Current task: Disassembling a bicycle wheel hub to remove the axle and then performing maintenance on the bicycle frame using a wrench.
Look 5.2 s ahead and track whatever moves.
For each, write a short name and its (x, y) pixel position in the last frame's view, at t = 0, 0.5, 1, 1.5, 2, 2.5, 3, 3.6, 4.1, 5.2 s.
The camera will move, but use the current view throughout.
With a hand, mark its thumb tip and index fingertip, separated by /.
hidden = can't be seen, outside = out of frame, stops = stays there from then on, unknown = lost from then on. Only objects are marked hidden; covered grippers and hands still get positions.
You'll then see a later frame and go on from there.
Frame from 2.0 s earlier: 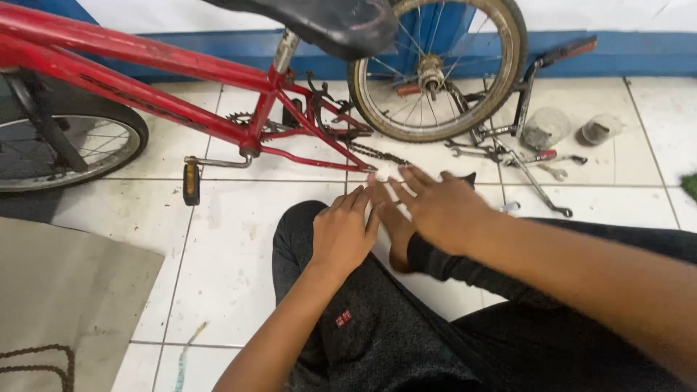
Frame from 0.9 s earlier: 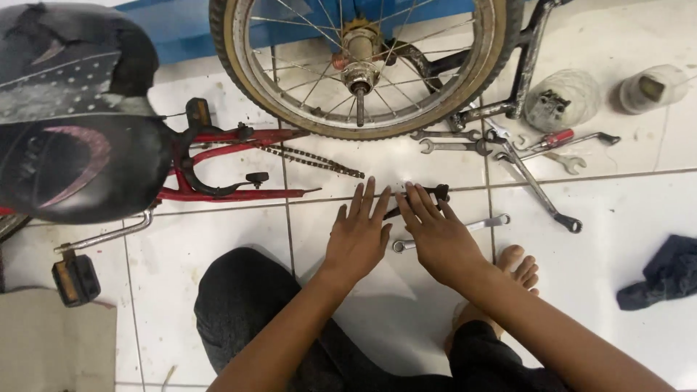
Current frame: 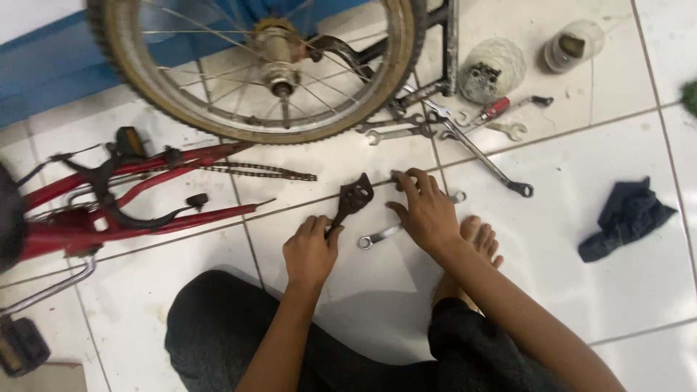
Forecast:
small spoked bicycle wheel: (272, 46) (272, 46) (272, 46) (272, 46) (305, 54) (336, 96) (363, 114) (382, 117) (362, 134) (344, 129)
black metal kickstand: (339, 218) (332, 222) (334, 219) (342, 247) stops
small metal axle nut: (394, 177) (380, 192) (373, 168) (344, 157) (340, 138) (385, 188) (422, 229) (438, 211) (407, 228) (392, 218)
left hand: (341, 228)/(329, 225) (335, 240)/(315, 244) (335, 213)/(332, 203) outside (223, 10)/outside (291, 95)/(258, 18) (319, 134)/(276, 53) (345, 138)/(326, 67) (322, 156)/(307, 91) (297, 138)/(284, 94)
right hand: (391, 203)/(397, 175) (380, 197)/(378, 187) (381, 167)/(368, 166) (357, 156)/(338, 155) (346, 139)/(332, 132) (395, 194)/(382, 184) (413, 235)/(431, 229) (428, 218)/(445, 199) (396, 234)/(414, 220) (383, 226)/(400, 237)

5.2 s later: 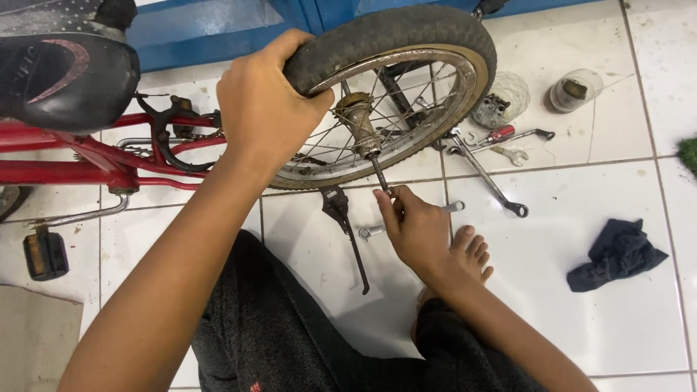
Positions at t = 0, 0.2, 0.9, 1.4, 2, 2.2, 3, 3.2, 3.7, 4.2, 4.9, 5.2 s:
left hand: (323, 92)/(321, 54) (324, 91)/(320, 59) (323, 90)/(315, 63) (331, 91)/(310, 44) (374, 154)/(335, 100) (384, 164)/(348, 82) (375, 164)/(354, 74) (375, 161)/(358, 76) (371, 130)/(355, 69) (294, 128)/(360, 66) (375, 154)/(359, 74) (374, 140)/(359, 71)
right hand: (380, 197)/(394, 213) (377, 197)/(397, 206) (389, 179)/(380, 220) (394, 175)/(379, 204) (376, 192)/(387, 211) (382, 191)/(379, 205) (394, 178)/(381, 204) (392, 181)/(387, 204) (388, 181)/(371, 214) (380, 195)/(403, 203) (379, 194)/(400, 216) (392, 176)/(379, 211)

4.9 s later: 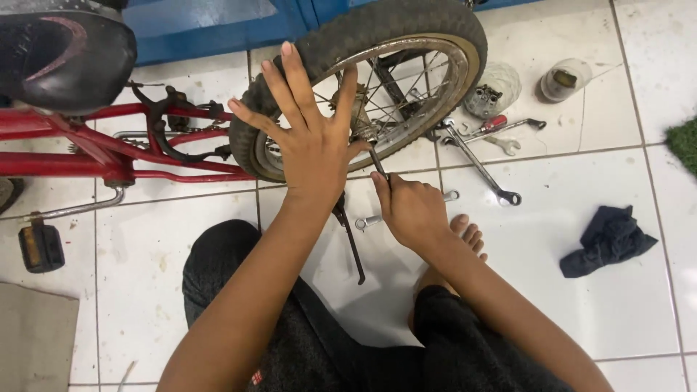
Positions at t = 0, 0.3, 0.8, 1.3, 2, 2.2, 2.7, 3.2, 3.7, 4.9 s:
left hand: (371, 140)/(354, 57) (369, 126)/(354, 53) (312, 93)/(360, 58) (300, 107)/(358, 56) (373, 151)/(359, 57) (358, 91)/(359, 55) (373, 149)/(358, 53) (313, 85)/(358, 50) (372, 131)/(349, 53) (370, 139)/(351, 59)
right hand: (375, 180)/(396, 202) (388, 162)/(376, 197) (391, 164)/(370, 204) (377, 183)/(398, 201) (381, 171)/(379, 204) (374, 178)/(392, 201) (376, 178)/(388, 199) (389, 165)/(387, 191) (387, 163)/(384, 194) (387, 164)/(369, 193)

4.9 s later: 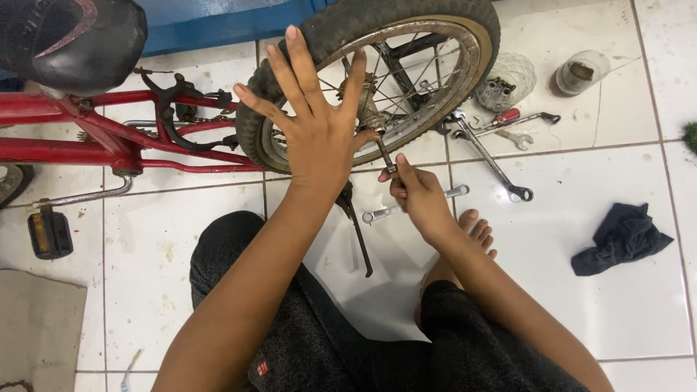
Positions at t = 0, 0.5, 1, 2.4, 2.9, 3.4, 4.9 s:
left hand: (383, 129)/(367, 42) (384, 130)/(368, 42) (381, 127)/(368, 44) (378, 137)/(358, 42) (375, 138)/(361, 42) (377, 137)/(361, 42) (378, 133)/(346, 53)
right hand: (400, 154)/(380, 184) (413, 155)/(372, 183) (401, 161)/(376, 171) (381, 184)/(391, 155) (381, 178)/(390, 157) (377, 172)/(401, 177) (403, 146)/(374, 182)

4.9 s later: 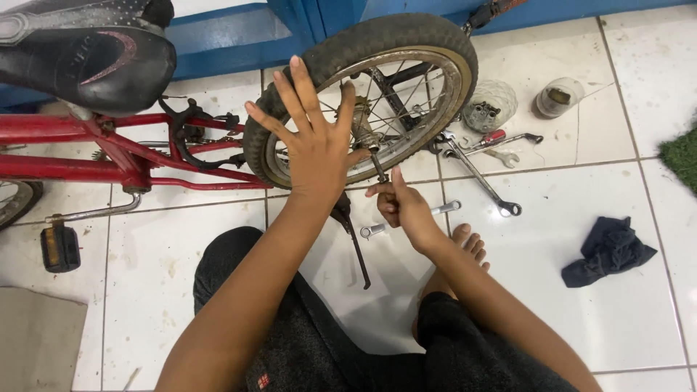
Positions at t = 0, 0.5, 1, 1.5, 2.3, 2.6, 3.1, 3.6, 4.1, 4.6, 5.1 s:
small metal axle nut: (382, 179) (386, 182) (387, 182) (384, 181) (385, 183) (384, 183) (385, 183) (381, 183) (380, 181) (393, 178) (412, 173)
left hand: (373, 153)/(343, 84) (376, 157)/(353, 81) (373, 153)/(355, 84) (372, 161)/(348, 89) (371, 145)/(352, 88) (372, 166)/(349, 92) (371, 163)/(348, 90) (370, 161)/(343, 91) (371, 158)/(349, 87) (356, 98)/(320, 66) (345, 129)/(338, 83)
right hand: (396, 165)/(370, 199) (387, 181)/(385, 196) (393, 170)/(383, 201) (390, 173)/(384, 197) (390, 176)/(384, 209) (392, 171)/(390, 202) (404, 167)/(381, 202) (385, 176)/(380, 202) (390, 173)/(384, 204) (376, 157)/(379, 172) (401, 152)/(409, 168)

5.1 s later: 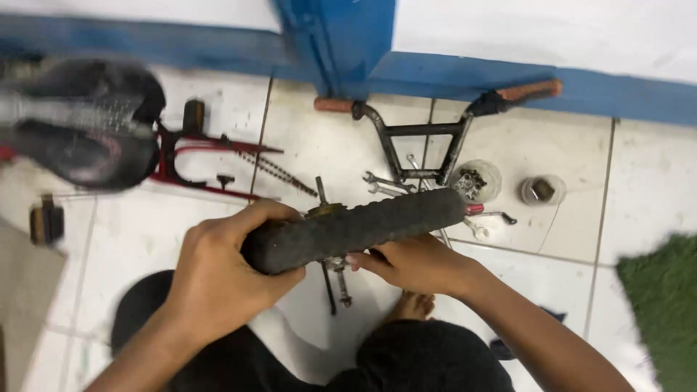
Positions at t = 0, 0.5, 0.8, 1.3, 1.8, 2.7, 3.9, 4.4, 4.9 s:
small spoked bicycle wheel: (332, 231) (223, 263) (151, 281) (146, 305) (156, 300) (168, 298) stops
small metal axle nut: (346, 301) (240, 310) (202, 320) (146, 334) (152, 328) (165, 324) (162, 321) (161, 323) (167, 320)
small metal axle nut: hidden hidden hidden hidden (170, 240) (184, 242) (179, 238) (174, 241) (178, 233)
left hand: (292, 265)/(298, 222) (184, 310)/(171, 275) (129, 345)/(132, 310) (141, 381)/(142, 350) (154, 368)/(166, 338) (183, 360)/(182, 350) (178, 360)/(185, 339) (181, 358)/(185, 340) (175, 354)/(188, 331)
right hand: (353, 260)/(360, 266) (289, 288)/(296, 294) (271, 312)/(283, 322) (184, 243)/(203, 264) (163, 241)/(169, 242) (179, 242)/(175, 253) (183, 237)/(170, 240) (169, 241)/(172, 241) (163, 222)/(181, 239)

